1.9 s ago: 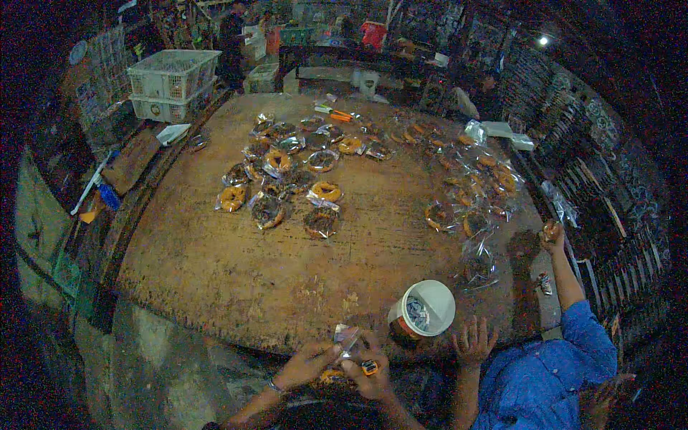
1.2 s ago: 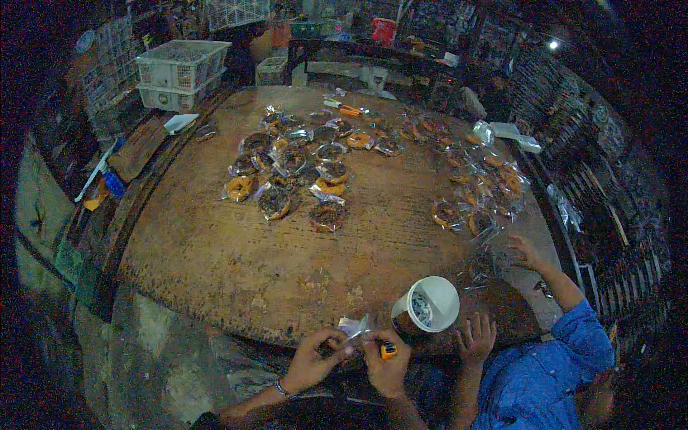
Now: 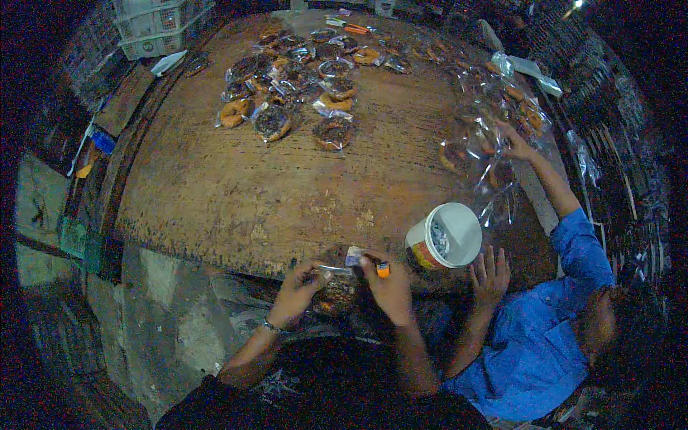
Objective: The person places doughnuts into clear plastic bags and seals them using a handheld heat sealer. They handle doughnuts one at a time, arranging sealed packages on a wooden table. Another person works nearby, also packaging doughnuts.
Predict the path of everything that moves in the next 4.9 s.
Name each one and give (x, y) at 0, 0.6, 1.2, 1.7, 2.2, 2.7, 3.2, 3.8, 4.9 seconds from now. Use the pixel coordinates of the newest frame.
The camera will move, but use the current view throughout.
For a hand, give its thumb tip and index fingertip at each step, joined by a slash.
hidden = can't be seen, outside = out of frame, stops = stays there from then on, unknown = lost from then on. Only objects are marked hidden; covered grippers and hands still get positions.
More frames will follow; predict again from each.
orange handheld stapler-style sealer: (383, 270) (375, 262) (371, 275) (377, 284) (386, 275) (392, 266) (380, 263) (382, 258) (329, 304)
bagged chocolate-topped doughnut: (335, 292) (336, 295) (343, 297) (346, 297) (333, 294) (290, 203) (254, 109) stops
bagged chocolate-topped doughnut: hidden (439, 196) (439, 196) (439, 196) (439, 196) (439, 196) (436, 196) (294, 196) (302, 291)
small paper label: hidden (353, 256) (338, 272) (338, 274) (337, 276) hidden hidden hidden hidden
left hand: (329, 278)/(326, 271) (331, 276)/(330, 270) (326, 273)/(325, 267) (345, 290)/(342, 276) (320, 280)/(318, 267) (336, 224)/(334, 216) (423, 213)/(445, 193) (322, 195)/(314, 170) (296, 257)/(302, 254)
right hand: (363, 263)/(368, 256) (361, 262)/(369, 257) (344, 278)/(350, 274) (381, 258)/(369, 269) (385, 255)/(378, 262) (375, 260)/(379, 258) (366, 261)/(372, 256) (373, 249)/(378, 245) (319, 292)/(319, 283)

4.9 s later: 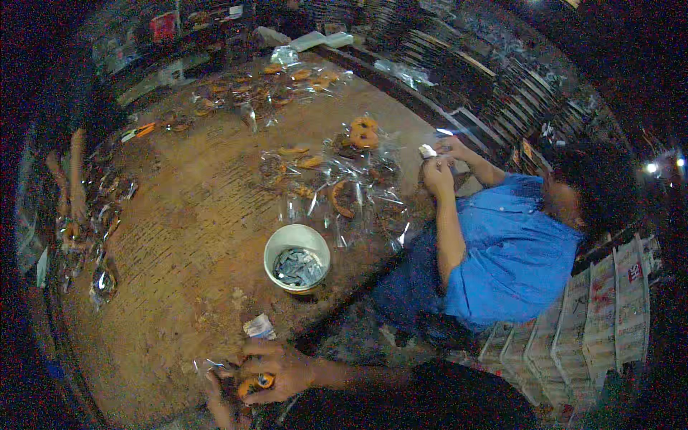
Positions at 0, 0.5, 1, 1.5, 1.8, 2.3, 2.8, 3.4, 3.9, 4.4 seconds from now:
orange handheld stapler-style sealer: (261, 381) (274, 356) (272, 349) (272, 361) (271, 350) (283, 343) (285, 302) (273, 317) (270, 332) (277, 330)
bagged chocolate-topped doughnut: (239, 385) (263, 387) (245, 373) (255, 382) (254, 373) (267, 369) (259, 365) (258, 361) (268, 367) (271, 362)
small paper label: hidden hidden hidden hidden hidden hidden hidden (252, 319) (251, 343) hidden
left hand: (213, 365)/(222, 356) (237, 368)/(234, 360) (244, 370)/(234, 364) (244, 368)/(233, 362) (247, 366)/(233, 358) (263, 361)/(256, 352) (240, 354)/(240, 353) (248, 352)/(239, 341) (247, 352)/(243, 345) (268, 355)/(259, 355)
right hand: (246, 378)/(242, 371) (244, 369)/(244, 362) (251, 360)/(253, 349) (252, 363)/(242, 347) (252, 354)/(247, 344) (258, 349)/(257, 338) (269, 314)/(270, 307) (265, 324)/(261, 316) (255, 344)/(251, 335) (257, 315)/(261, 329)

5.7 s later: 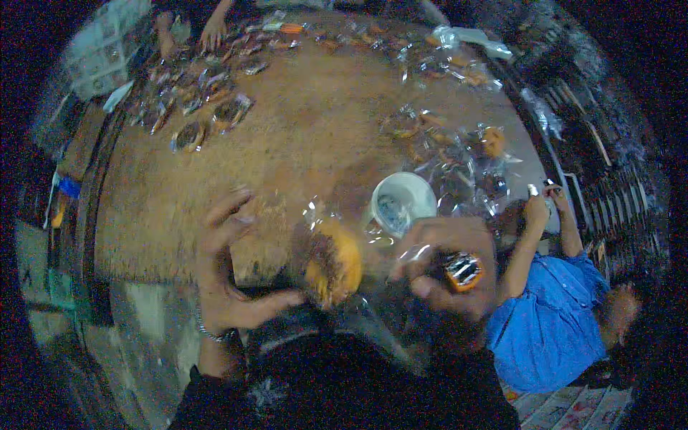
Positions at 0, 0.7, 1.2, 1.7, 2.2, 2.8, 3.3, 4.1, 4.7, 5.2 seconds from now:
orange handheld stapler-style sealer: (462, 271) (372, 273) (352, 355) (366, 334) (373, 303) (333, 285) (325, 248) (332, 239) (326, 262) (331, 267)
bagged chocolate-topped doughnut: (331, 263) (320, 284) (299, 329) (289, 323) (297, 295) (299, 282) (292, 278) (301, 294) (297, 294) (305, 288)
small paper label: hidden hidden hidden hidden hidden hidden (305, 237) (310, 238) (281, 265) (289, 260)
left hand: (292, 276)/(273, 228) (307, 286)/(312, 279) (318, 346)/(311, 325) (312, 306)/(312, 293) (317, 301)/(312, 280) (301, 268)/(287, 254) (282, 260)/(281, 256) (293, 272)/(293, 266) (286, 269)/(289, 260) (287, 268)/(285, 259)
right hand: (409, 288)/(407, 272) (344, 261)/(351, 268) (318, 345)/(330, 331) (315, 332)/(307, 306) (332, 283)/(341, 269) (311, 273)/(313, 263) (315, 249)/(322, 233) (317, 245)/(330, 237) (304, 267)/(308, 261) (305, 261)/(309, 258)

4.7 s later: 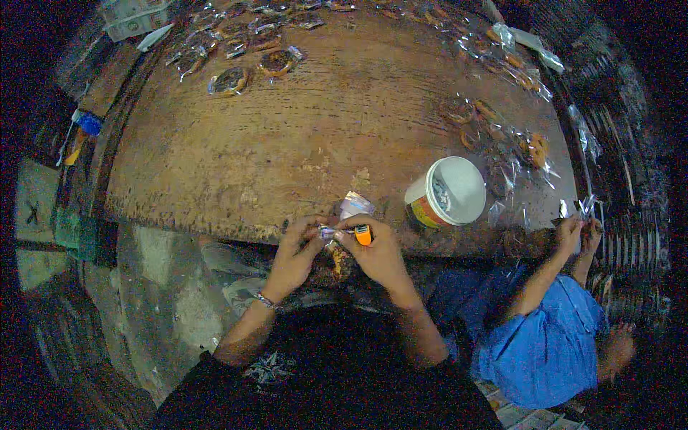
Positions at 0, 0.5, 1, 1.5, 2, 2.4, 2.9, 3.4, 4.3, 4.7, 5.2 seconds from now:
orange handheld stapler-style sealer: (363, 234) (366, 240) (373, 233) (391, 258) (419, 278) (428, 283) (429, 285) (411, 299) (488, 281) stops
bagged chocolate-topped doughnut: (330, 263) (338, 259) (342, 259) (249, 96) (256, 98) stops
small paper label: (328, 231) (336, 227) (353, 242) (276, 91) (281, 79) (281, 79) (281, 79) hidden hidden hidden hidden
left hand: (321, 234)/(325, 225) (322, 234)/(321, 223) (343, 254)/(340, 245) (263, 187)/(268, 177) (354, 264)/(354, 236) (353, 266)/(358, 242) (354, 262)/(358, 241) (351, 259)/(347, 246) (346, 273)/(346, 263) (354, 277)/(354, 269) (353, 279)/(355, 272)
right hand: (340, 236)/(344, 229) (340, 229)/(344, 226) (371, 211)/(358, 229) (416, 212)/(410, 233) (461, 235)/(447, 258) (471, 274)/(446, 288) (461, 289)/(439, 295) (384, 315)/(387, 313) (523, 274)/(511, 280) (522, 279)/(508, 283) (520, 281)/(503, 282)

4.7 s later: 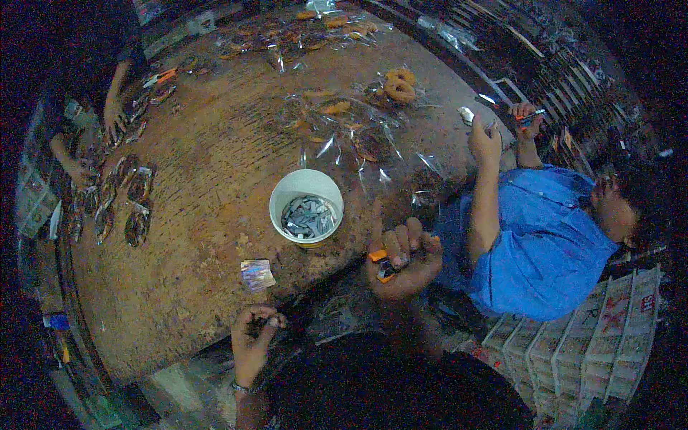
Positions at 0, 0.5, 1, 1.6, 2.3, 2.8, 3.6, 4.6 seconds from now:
orange handheld stapler-style sealer: (396, 258) (388, 261) (382, 269) (373, 284) (370, 285) (366, 285) (352, 281) (355, 279)
left hand: (275, 321)/(270, 315) (277, 323)/(274, 316) (282, 325)/(281, 314) (320, 299)/(330, 260) (320, 292)/(326, 258) (323, 293)/(325, 252) (331, 295)/(323, 277) (333, 290)/(330, 281)
right hand: (434, 232)/(419, 245) (430, 236)/(410, 249) (424, 243)/(405, 255) (406, 263)/(391, 272) (395, 273)/(382, 280) (397, 264)/(381, 272) (372, 258)/(349, 246) (361, 260)/(340, 251)

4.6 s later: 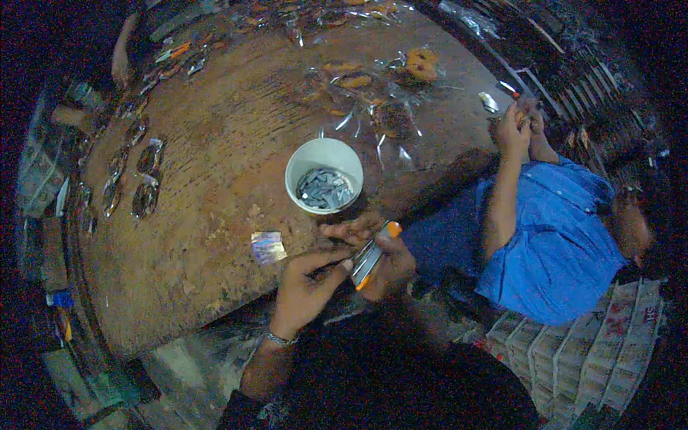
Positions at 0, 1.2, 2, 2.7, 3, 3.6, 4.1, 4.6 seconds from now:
orange handheld stapler-style sealer: (373, 256) (362, 263) (364, 246) (400, 217) (423, 157) (462, 156) (311, 280) (323, 275)
bagged chocolate-topped doughnut: (393, 119) (393, 119) (393, 119) (393, 119) (393, 119) (414, 170) (285, 354) (267, 314)
left hand: (348, 266)/(346, 257) (339, 270)/(333, 259) (338, 280)/(335, 271) (309, 297)/(308, 289) (286, 307)/(285, 301) (302, 302)/(300, 294) (304, 366)/(320, 340) (260, 305)/(266, 297)
right hand: (381, 236)/(358, 225) (337, 280)/(319, 262) (347, 223)/(351, 243) (381, 198)/(382, 206) (398, 156)/(422, 155) (435, 156)/(443, 155) (298, 317)/(301, 314) (289, 273)/(302, 272)

